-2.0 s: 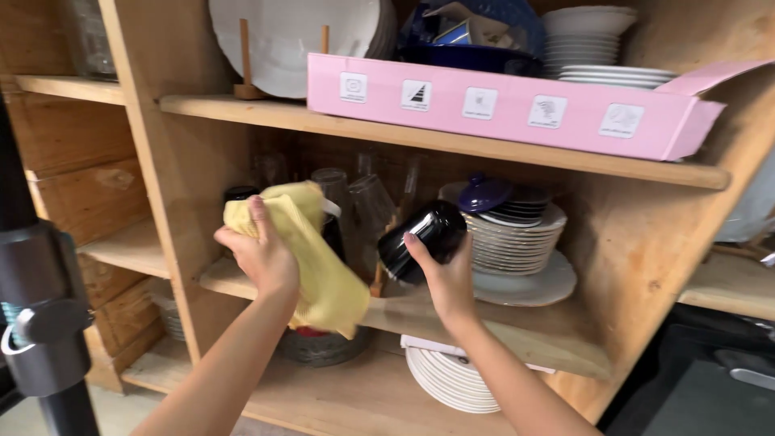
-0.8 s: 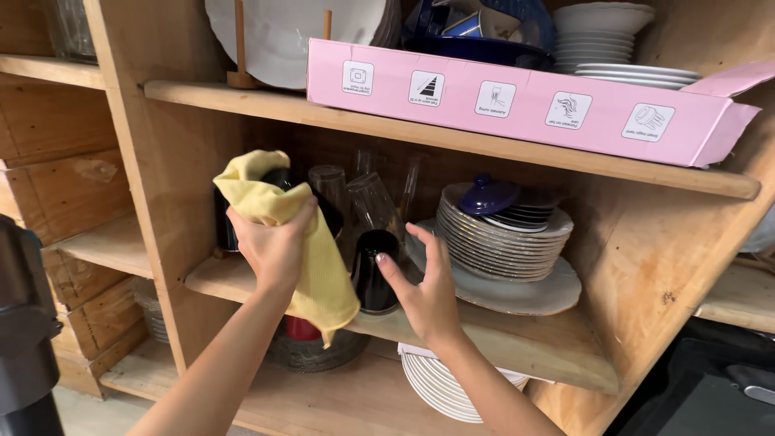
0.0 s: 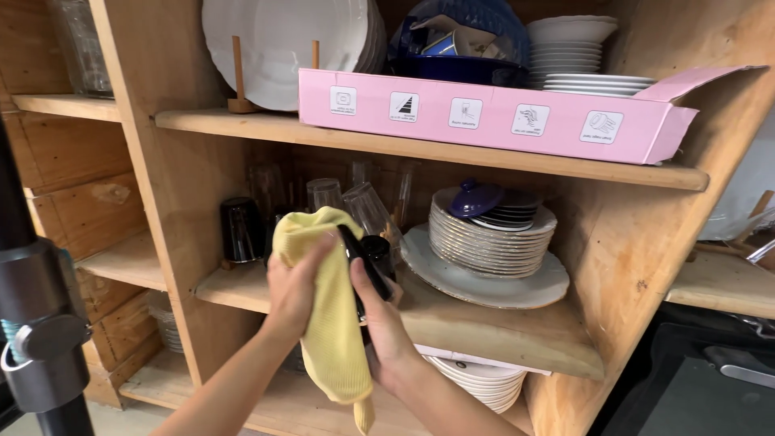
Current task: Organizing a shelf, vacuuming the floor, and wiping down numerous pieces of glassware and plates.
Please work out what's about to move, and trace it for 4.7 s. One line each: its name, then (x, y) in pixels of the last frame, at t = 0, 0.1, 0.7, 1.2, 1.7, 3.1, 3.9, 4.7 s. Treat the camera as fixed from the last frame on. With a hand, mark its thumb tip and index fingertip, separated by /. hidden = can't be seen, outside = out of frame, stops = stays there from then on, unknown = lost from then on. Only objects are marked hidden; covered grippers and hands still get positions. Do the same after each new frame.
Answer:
yellow cloth: (329, 305) (315, 303) (309, 313) (345, 311) (391, 270) (355, 313) (250, 289) (243, 308)
black tumbler: (363, 272) (345, 275) (357, 289) (400, 283) hidden (394, 306) (312, 232) (287, 233)
left hand: (330, 240)/(323, 237) (302, 225)/(304, 232) (317, 228)/(326, 242) (362, 219)/(371, 240) (448, 296)/(442, 253) (355, 225)/(364, 244) (259, 203)/(277, 224) (260, 237)/(265, 229)
right hand: (359, 269)/(360, 273) (347, 271)/(331, 276) (373, 273)/(354, 285) (399, 275)/(391, 282) (412, 293)/(415, 263) (385, 309)/(375, 314) (295, 236)/(309, 204) (248, 249)/(309, 197)

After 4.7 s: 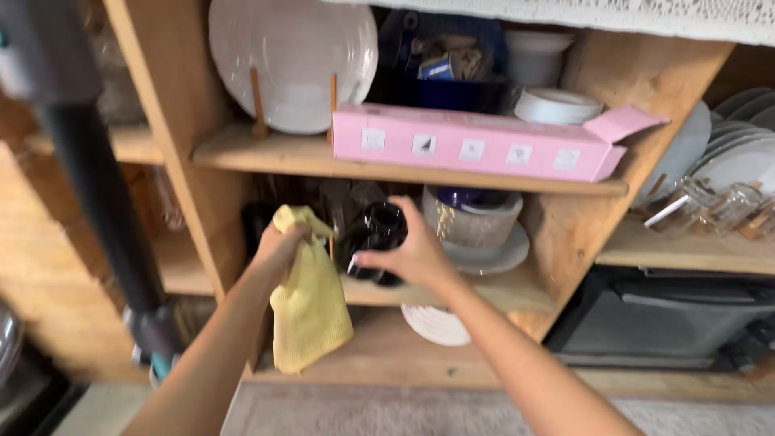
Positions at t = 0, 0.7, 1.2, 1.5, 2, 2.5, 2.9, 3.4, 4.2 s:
yellow cloth: (305, 297) (282, 307) (291, 313) (296, 311) (298, 303) (267, 306) (299, 293) (305, 286) (307, 288)
black tumbler: (377, 242) (372, 255) (350, 237) (360, 235) (356, 255) (350, 259) stops
clear drinking glass: (391, 199) (391, 199) (391, 199) (391, 199) (391, 199) (391, 199) (384, 210) (385, 215) (377, 212)
left hand: (308, 232)/(306, 223) (279, 250)/(269, 237) (277, 256)/(263, 247) (283, 262)/(270, 252) (283, 258)/(274, 245) (294, 242)/(263, 230) (281, 240)/(263, 227) (293, 241)/(283, 229) (295, 244)/(287, 231)
right hand: (355, 263)/(385, 207) (354, 267)/(375, 213) (340, 252)/(369, 204) (350, 249)/(374, 202) (348, 269)/(365, 215) (384, 236)/(392, 217) (379, 219)/(402, 185) (379, 226)/(405, 196) (363, 220)/(383, 180)

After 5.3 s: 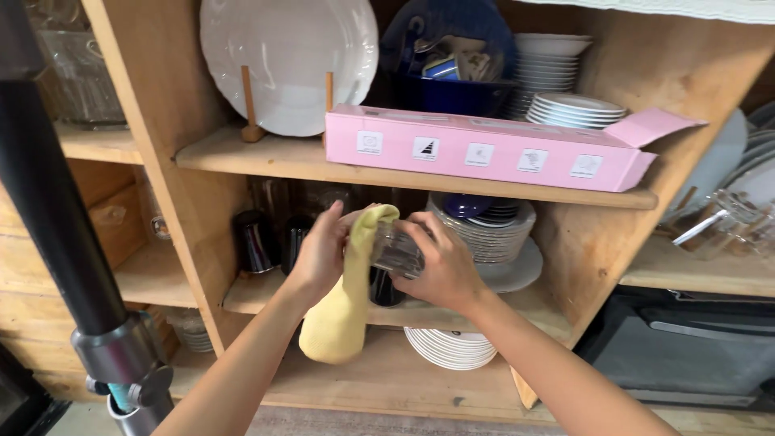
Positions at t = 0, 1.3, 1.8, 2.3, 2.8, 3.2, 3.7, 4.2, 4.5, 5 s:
yellow cloth: (341, 297) (360, 304) (402, 306) (385, 298) (377, 275) (380, 288) (368, 273) (380, 287) (364, 276) (334, 281)
clear drinking glass: (390, 247) (406, 269) (419, 242) (405, 232) (404, 264) (351, 193) (321, 194) (360, 194) (351, 190) (389, 257)
left hand: (337, 205)/(376, 211) (375, 230)/(382, 223) (390, 267)/(390, 239) (391, 233)/(394, 227) (341, 212)/(349, 211) (349, 224)/(361, 216) (342, 219)/(324, 210) (359, 228)/(369, 224) (323, 219)/(358, 216) (349, 254)/(346, 235)
right hand: (396, 275)/(396, 224) (382, 296)/(396, 239) (416, 242)/(413, 219) (418, 240)/(399, 236) (373, 291)/(408, 242) (411, 246)/(372, 260) (417, 272)/(409, 267) (424, 252)/(397, 244) (426, 253)/(386, 252) (363, 300)/(398, 239)

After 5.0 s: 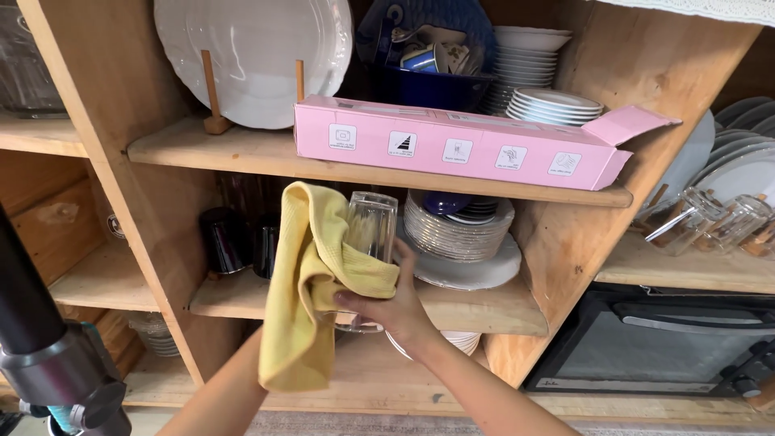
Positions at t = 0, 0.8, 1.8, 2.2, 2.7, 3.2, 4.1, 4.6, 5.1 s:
yellow cloth: (310, 281) (323, 273) (321, 257) (322, 267) (327, 260) (333, 274) (331, 262) (321, 269) (267, 238)
clear drinking glass: (368, 257) (360, 290) hidden hidden (369, 301) (383, 319) (383, 283) (389, 293) (362, 245)
left hand: (326, 253)/(324, 232) (288, 221)/(328, 218) (304, 219)/(259, 193) (315, 227)/(288, 197) (303, 210)/(307, 201) (302, 222)/(325, 213) (275, 211)/(306, 212) (303, 222)/(326, 225) (238, 210)/(255, 202)
right hand: (341, 302)/(377, 237) (374, 276)/(343, 273) (400, 253)/(397, 256) (383, 269)/(371, 279) (383, 258)/(369, 270) (388, 262)/(372, 277) (348, 302)/(403, 234) (383, 315)/(373, 269) (369, 301)/(380, 230)

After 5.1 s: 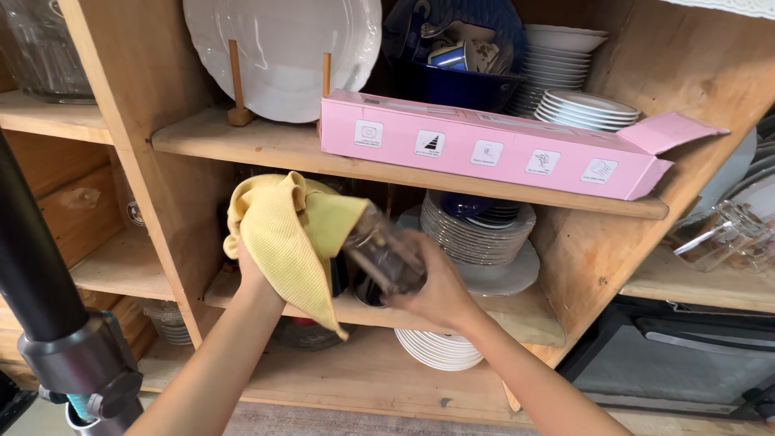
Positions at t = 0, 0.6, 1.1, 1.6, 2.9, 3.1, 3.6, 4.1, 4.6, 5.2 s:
yellow cloth: (288, 240) (253, 259) (246, 270) (250, 269) (256, 273) (258, 274) (247, 274) (256, 291) (265, 292) (286, 279)
clear drinking glass: (383, 251) (389, 214) (374, 208) (384, 213) (377, 216) (372, 214) (381, 213) stops
clear drinking glass: hidden (325, 206) (325, 206) (325, 206) (325, 206) (325, 206) (330, 211) (336, 202) (332, 198) (330, 252)
left hand: (261, 212)/(277, 203) (193, 244)/(225, 221) (186, 252)/(216, 229) (196, 252)/(226, 230) (202, 251)/(231, 230) (205, 245)/(233, 236) (202, 240)/(160, 254) (195, 260)/(183, 272) (213, 258)/(219, 255) (233, 225)/(276, 219)
right hand: (389, 309)/(402, 236) (377, 236)/(405, 191) (365, 223)/(392, 182) (380, 240)/(396, 206) (369, 221)/(379, 198) (361, 213)/(384, 179) (318, 219)/(345, 188) (318, 215)/(345, 189) (312, 216)/(337, 172) (326, 287)/(326, 229)

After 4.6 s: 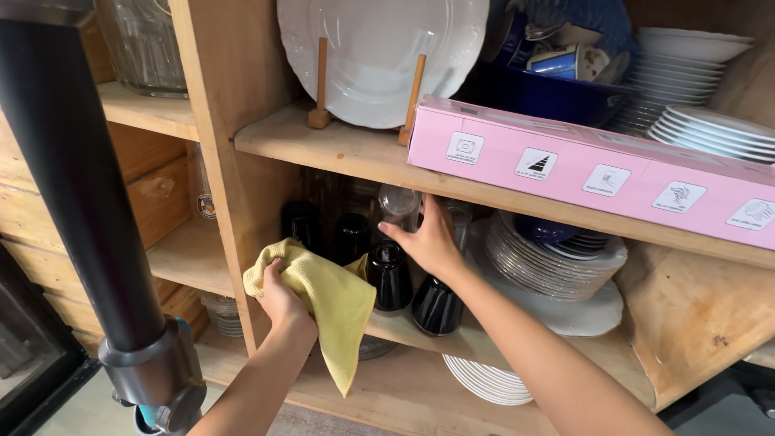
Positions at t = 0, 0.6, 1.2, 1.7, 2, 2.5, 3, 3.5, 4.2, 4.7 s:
yellow cloth: (322, 300) (347, 291) (381, 300) (354, 343) (369, 354) (369, 370) (382, 327) (414, 373) (369, 361) (382, 348)
clear drinking glass: (398, 211) (398, 270) (431, 304) (430, 336) (442, 350) (448, 352) (433, 266) (449, 285) (428, 352) (440, 350)
left hand: (277, 261)/(281, 257) (302, 232)/(342, 228) (329, 209)/(390, 205) (369, 271)/(385, 271) (386, 284)/(401, 277) (411, 298)/(419, 298) (381, 261)/(382, 263) (420, 267)/(419, 278) (418, 255)/(407, 284) (396, 253)/(401, 267)
right hand: (378, 228)/(406, 183) (393, 308)/(403, 249) (421, 265)/(413, 233) (399, 346)/(394, 266) (408, 341)/(423, 250) (402, 365)/(425, 241) (457, 269)/(446, 284) (458, 259)/(446, 262) (395, 334)/(403, 305) (460, 284)/(397, 313)

